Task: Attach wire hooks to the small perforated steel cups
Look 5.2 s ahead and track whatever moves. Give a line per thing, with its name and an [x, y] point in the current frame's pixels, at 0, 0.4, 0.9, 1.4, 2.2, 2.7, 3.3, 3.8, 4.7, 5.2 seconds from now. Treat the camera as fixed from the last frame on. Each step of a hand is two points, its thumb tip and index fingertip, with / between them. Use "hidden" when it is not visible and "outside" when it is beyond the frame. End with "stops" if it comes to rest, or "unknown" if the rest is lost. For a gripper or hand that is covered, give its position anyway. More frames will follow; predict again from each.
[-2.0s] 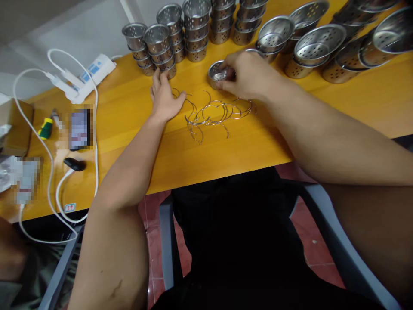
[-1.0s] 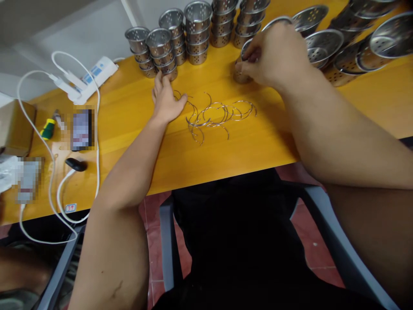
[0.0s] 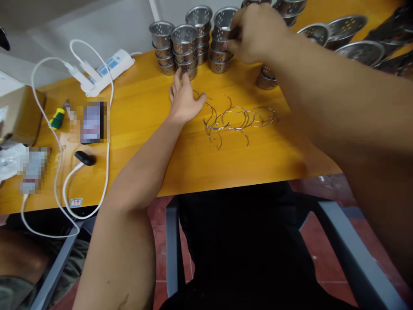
nested pair of small perforated steel cups: [223, 28] [209, 63] [214, 57] [226, 48] [222, 70] [225, 69] [228, 66] stops
small perforated steel cup: [221, 53] [203, 80] [202, 80] [198, 76] [190, 69] [200, 73] [196, 71] [199, 70] [206, 81] [212, 90]
small perforated steel cup: [220, 66] [201, 90] [199, 89] [195, 87] [189, 83] [196, 87] [193, 86] [195, 87] [203, 102] [206, 109]
curved wire hook: hidden hidden hidden hidden hidden hidden [210, 117] [213, 112] [230, 69] [224, 78]
left hand: [209, 96]/[197, 71] [216, 90]/[203, 59] [217, 89]/[206, 58] unknown
right hand: [225, 51]/[231, 39] [215, 83]/[215, 79] [216, 81]/[219, 79] [223, 72]/[227, 66] [222, 89]/[224, 81] [225, 77]/[225, 64] [212, 121]/[211, 116] [218, 115]/[216, 111] [230, 81]/[230, 77] [225, 84]/[224, 86]

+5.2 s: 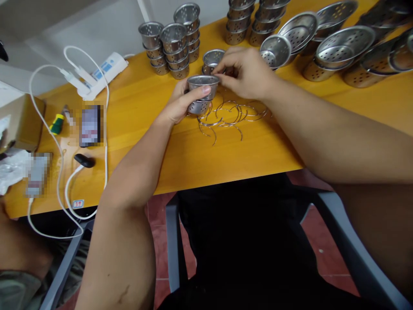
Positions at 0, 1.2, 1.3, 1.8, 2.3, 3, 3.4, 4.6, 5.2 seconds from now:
left hand: [207, 92]/[212, 85] [214, 98]/[212, 82] [214, 97]/[211, 83] [212, 94]/[208, 81] stops
right hand: [215, 80]/[214, 82] [214, 76]/[215, 76] [215, 72]/[216, 72] [211, 74]/[214, 73] [209, 76]/[213, 75] [207, 77]/[214, 76] [208, 77]/[214, 76] [208, 79]/[214, 78] [207, 80]/[214, 79]

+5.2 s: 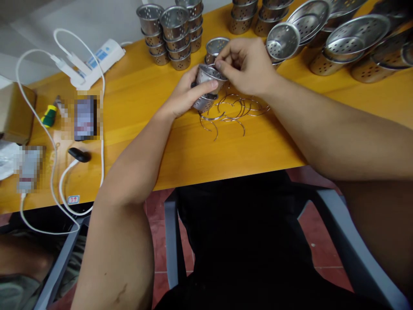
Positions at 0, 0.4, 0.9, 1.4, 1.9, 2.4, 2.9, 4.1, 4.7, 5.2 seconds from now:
small perforated steel cup: [210, 77] [209, 76] [212, 73] [211, 72] [208, 73] [204, 71] [201, 65] [199, 67] [206, 71] [206, 71]
curved wire hook: [214, 61] [215, 61] [217, 54] [220, 48] [224, 40] [222, 42] [221, 43] [214, 55] stops
left hand: [216, 82]/[214, 76] [215, 85]/[214, 76] [214, 93]/[217, 59] [215, 93]/[215, 58] [217, 92]/[211, 61] [218, 86]/[210, 60] [212, 80]/[207, 35] [210, 80]/[201, 54] [219, 88]/[211, 58] [220, 90]/[212, 60]
right hand: [209, 70]/[216, 70] [210, 69]/[218, 69] [213, 60]/[219, 58] [215, 53]/[221, 54] [220, 42]/[225, 48] [219, 44]/[223, 50] [219, 45]/[221, 51] [212, 61]/[216, 60] stops

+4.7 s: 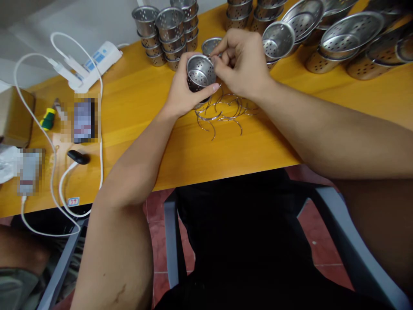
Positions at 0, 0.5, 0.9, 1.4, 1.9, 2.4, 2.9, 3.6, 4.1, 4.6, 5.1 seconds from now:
curved wire hook: [210, 59] [211, 57] [212, 59] [213, 61] [208, 71] [210, 70] [210, 71] [210, 70] [206, 72] stops
left hand: [215, 88]/[206, 59] [217, 90]/[207, 60] [219, 92]/[209, 63] [219, 93]/[209, 62] [212, 85]/[205, 62] [208, 79]/[205, 64] [209, 73]/[206, 67] [207, 66]/[207, 71] [190, 46]/[199, 72] [191, 46]/[202, 72] [193, 47]/[204, 70]
right hand: [206, 64]/[215, 64] [207, 64]/[213, 62] [207, 72]/[208, 68] [210, 67]/[207, 66] [204, 77]/[205, 73] [213, 76]/[206, 72] [213, 79]/[211, 75] [209, 76]/[216, 78] [207, 80]/[213, 79] [208, 82]/[209, 83] [208, 82]/[210, 84]

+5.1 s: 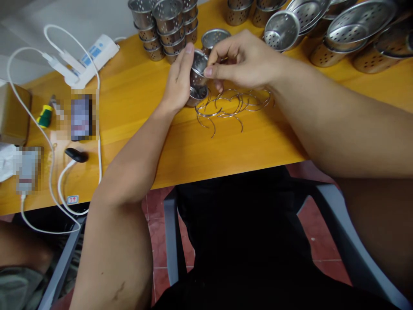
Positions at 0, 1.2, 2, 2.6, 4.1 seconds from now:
small perforated steel cup: [199, 66] [195, 65] [193, 65] [195, 56] hidden
small perforated steel cup: [197, 96] [194, 93] [193, 93] hidden [186, 82]
left hand: [192, 39]/[203, 64] [184, 40]/[199, 55] [175, 33]/[198, 55] unknown
right hand: [207, 76]/[209, 79] [201, 80]/[204, 63] [200, 92]/[194, 77] [201, 73]/[199, 75] unknown

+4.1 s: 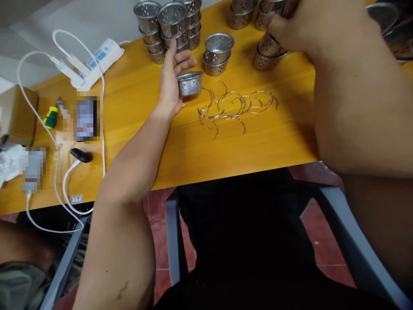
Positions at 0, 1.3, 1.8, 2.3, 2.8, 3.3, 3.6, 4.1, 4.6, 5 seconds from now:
small perforated steel cup: [190, 84] [188, 82] [188, 81] [188, 60] [176, 55] [176, 56] [176, 55] [178, 57] [197, 63] [197, 62]
curved wire hook: hidden hidden hidden hidden [202, 107] [204, 92] [204, 85] [208, 50] [217, 26] [217, 31]
left hand: [173, 37]/[190, 54] [164, 41]/[190, 59] [166, 38]/[200, 63] [194, 58]/[194, 54] [191, 56]/[178, 53] [190, 62]/[176, 52] [203, 66]/[191, 35] [200, 65]/[183, 43] [214, 81]/[195, 47] [210, 80]/[193, 48]

